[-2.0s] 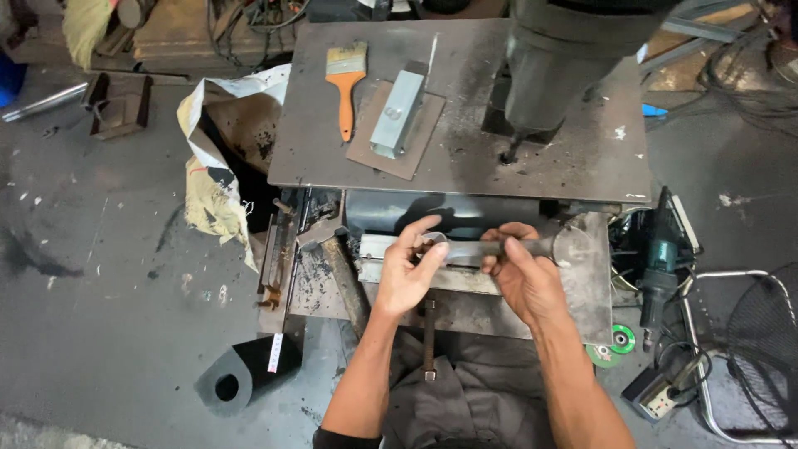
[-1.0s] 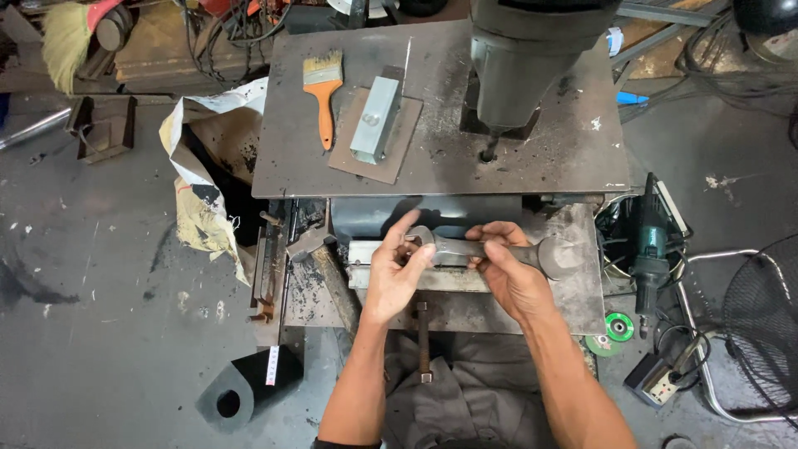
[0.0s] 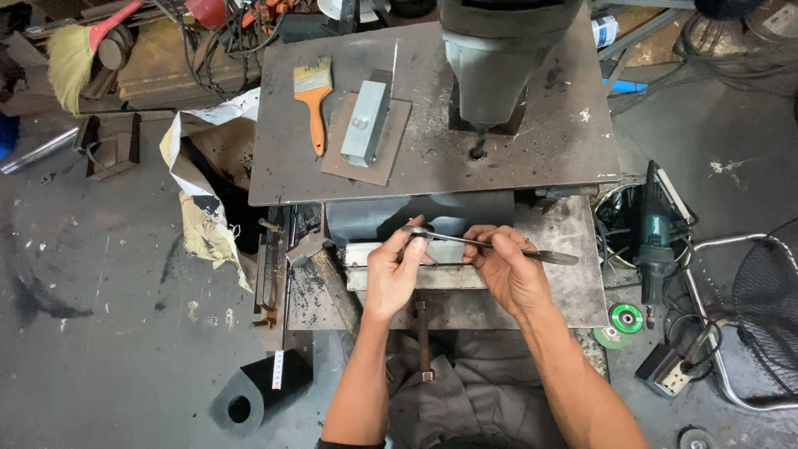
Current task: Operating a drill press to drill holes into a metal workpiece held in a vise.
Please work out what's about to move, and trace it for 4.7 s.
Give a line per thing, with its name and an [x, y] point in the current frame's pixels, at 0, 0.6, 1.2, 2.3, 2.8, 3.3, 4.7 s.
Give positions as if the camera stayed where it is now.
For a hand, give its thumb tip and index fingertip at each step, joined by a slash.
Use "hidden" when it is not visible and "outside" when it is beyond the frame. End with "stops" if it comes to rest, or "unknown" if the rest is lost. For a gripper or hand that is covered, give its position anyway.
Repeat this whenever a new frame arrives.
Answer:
steel open-end wrench: [489, 246] [484, 246] [478, 248] [471, 245] [471, 246] [471, 241] [471, 238]
left hand: [420, 240]/[421, 222] [425, 248]/[422, 221] [423, 249]/[407, 207] [417, 251]/[405, 224] stops
right hand: [502, 239]/[486, 242] [489, 241]/[475, 238] [482, 252]/[474, 242] [474, 252]/[467, 236] [471, 254]/[466, 239] [482, 243]/[463, 236] [479, 247]/[464, 234]

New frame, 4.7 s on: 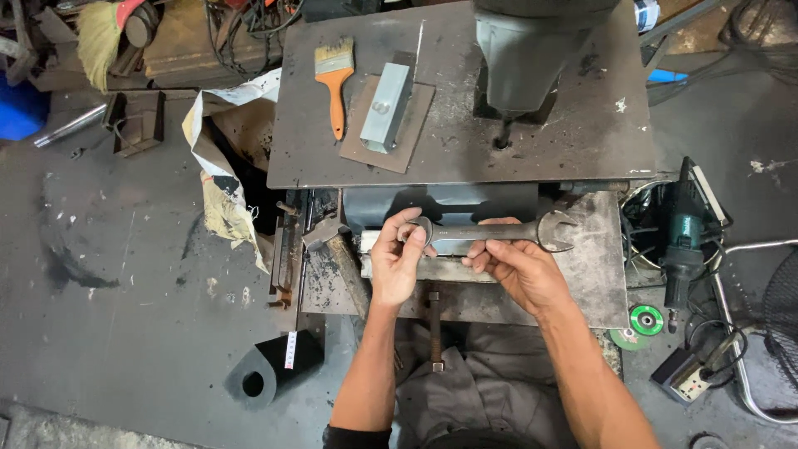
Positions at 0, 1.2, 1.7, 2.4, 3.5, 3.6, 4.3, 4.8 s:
left hand: [420, 231]/[419, 212] [425, 231]/[435, 221] [431, 239]/[433, 212] [429, 236]/[426, 206] [427, 233]/[440, 219] [422, 232]/[437, 218] [420, 237]/[393, 199] [428, 239]/[432, 221]
right hand: [495, 242]/[480, 227] [507, 240]/[488, 232] [502, 236]/[495, 220] [507, 243]/[500, 237] [497, 247]/[486, 230] [493, 249]/[481, 233] [496, 238]/[481, 232] [526, 226]/[498, 226]

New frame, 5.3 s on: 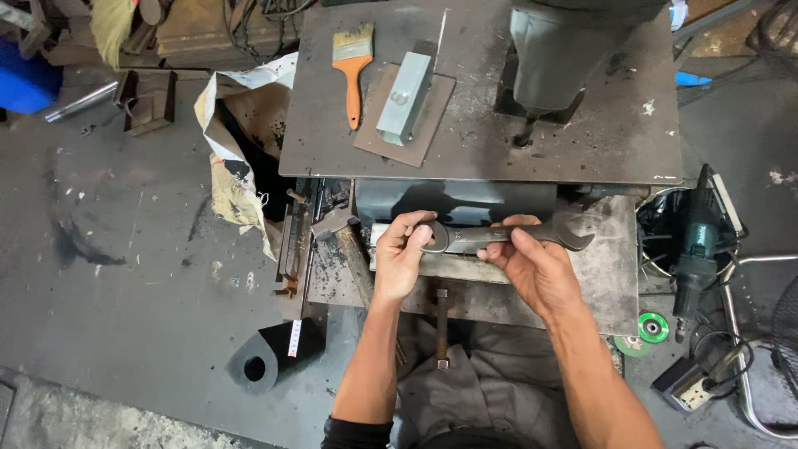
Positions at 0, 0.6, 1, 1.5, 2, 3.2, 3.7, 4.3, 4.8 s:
steel open-end wrench: [503, 234] [488, 243] [490, 241] [489, 243] [500, 240] [522, 237] [517, 234] [529, 232] [534, 226]
left hand: [428, 229]/[431, 216] [433, 252]/[450, 243] [443, 245]/[438, 260] [435, 250]/[433, 254] [406, 230]/[445, 238] [443, 229]/[458, 229] [441, 230]/[450, 221] [449, 228]/[463, 233] [452, 235]/[462, 236]
right hand: [518, 233]/[506, 222] [507, 240]/[489, 233] [506, 237]/[487, 230] [508, 244]/[491, 234] [531, 235]/[511, 230] [568, 230]/[542, 235] [543, 233]/[532, 225] [557, 232]/[555, 211] [581, 220]/[564, 216]

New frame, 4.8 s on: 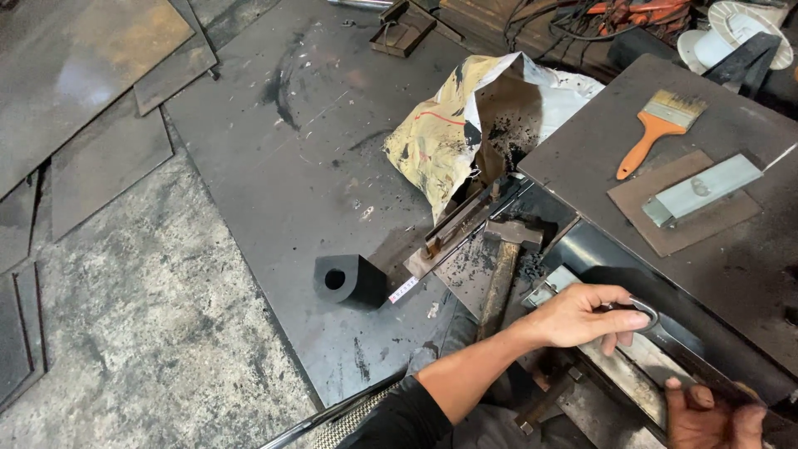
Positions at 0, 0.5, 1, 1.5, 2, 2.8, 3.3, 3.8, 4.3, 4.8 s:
steel open-end wrench: [711, 374] [705, 372] [705, 374] [705, 369] [704, 369] [706, 364] [705, 367] [690, 369] [684, 356] [683, 361]
left hand: [638, 319]/[638, 327] [636, 319]/[631, 328] [631, 317]/[633, 325] [631, 316]/[633, 325] [630, 312]/[630, 321] [634, 313]/[647, 311] [633, 309]/[646, 310] [627, 311]/[639, 310] [609, 303]/[626, 271] [601, 304]/[626, 276]
right hand: [753, 407]/[730, 388] [745, 403]/[721, 385] [748, 404]/[715, 377] [720, 390]/[707, 375] [718, 387]/[718, 359] [760, 420]/[721, 398] [757, 398]/[719, 388] [742, 402]/[700, 388] [719, 382]/[698, 364] [745, 395]/[695, 367]

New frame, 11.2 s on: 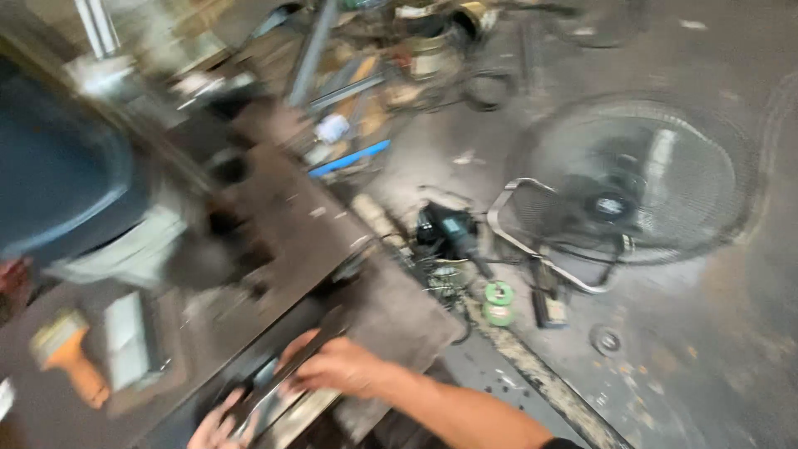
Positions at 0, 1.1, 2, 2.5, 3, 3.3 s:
steel open-end wrench: [284, 370] [321, 348] [302, 349] [319, 345] stops
right hand: [299, 366]/[286, 360] [335, 330]/[325, 336] [323, 347]/[307, 330] [335, 333]/[318, 330] [314, 363]/[303, 340] [314, 364]/[308, 348]

